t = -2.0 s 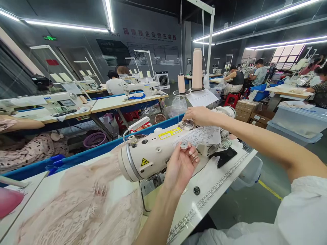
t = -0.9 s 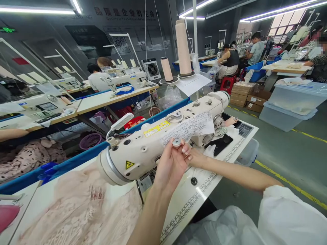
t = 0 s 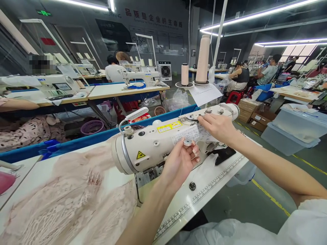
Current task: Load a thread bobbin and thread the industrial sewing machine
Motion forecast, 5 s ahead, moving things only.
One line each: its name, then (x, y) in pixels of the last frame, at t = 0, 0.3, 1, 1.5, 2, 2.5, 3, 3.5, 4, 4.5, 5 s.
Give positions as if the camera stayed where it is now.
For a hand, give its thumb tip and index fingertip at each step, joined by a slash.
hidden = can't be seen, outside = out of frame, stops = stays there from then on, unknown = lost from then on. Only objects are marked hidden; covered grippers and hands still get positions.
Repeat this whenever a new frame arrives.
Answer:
small silver thread bobbin: (188, 142) (188, 142) (186, 169) (175, 188) (165, 206) (156, 222) hidden hidden hidden hidden hidden
dark metal bobbin case: (193, 186) (193, 186) (193, 186) (193, 186) (193, 187) (175, 197) (155, 224) (154, 220) (153, 242) outside outside
green thread snips: (194, 120) (195, 120) (203, 134) (182, 168) (186, 166) stops
left hand: (186, 137)/(192, 145) (187, 137)/(193, 145) (184, 161)/(190, 174) (166, 209)/(163, 215) (165, 216)/(156, 221) (160, 235)/(152, 237) outside outside outside/(162, 226) outside outside
right hand: (205, 120)/(199, 119) (204, 119)/(200, 119) (207, 138)/(202, 132) (183, 169)/(179, 165) (195, 188)/(194, 185) (180, 200)/(176, 196) (159, 224)/(161, 222) (156, 220)/(160, 219) (178, 222)/(176, 220) outside outside

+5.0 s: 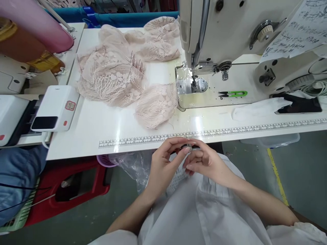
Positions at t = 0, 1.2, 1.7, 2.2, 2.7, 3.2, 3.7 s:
dark metal bobbin case: (190, 147) (197, 160) (195, 161) (198, 153) (196, 148) (193, 150) (200, 162)
left hand: (189, 149)/(187, 143) (200, 163)/(198, 155) (196, 164)/(199, 159) (195, 160)/(205, 148) (193, 155)/(201, 145) (195, 153)/(193, 142) (202, 165)/(200, 155)
right hand: (188, 168)/(186, 141) (218, 149)/(212, 149) (221, 155)/(216, 158) (214, 152)/(212, 155) (202, 153)/(201, 155) (205, 151)/(204, 154) (206, 149)/(204, 152)

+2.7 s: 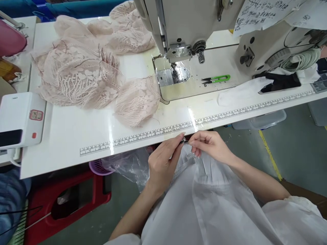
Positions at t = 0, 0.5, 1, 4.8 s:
dark metal bobbin case: (183, 140) (181, 142) (189, 153) hidden
left hand: (181, 147)/(186, 135) (182, 145)/(179, 134) (191, 155)/(188, 145) unknown
right hand: (189, 143)/(189, 145) (192, 140)/(192, 143) (192, 138)/(192, 141) (211, 107)/(206, 107)

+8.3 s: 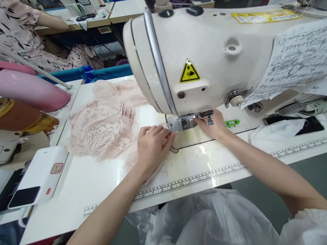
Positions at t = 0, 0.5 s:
left hand: (174, 132)/(171, 138) (182, 133)/(186, 127)
right hand: (195, 116)/(199, 121) (189, 128)/(190, 131)

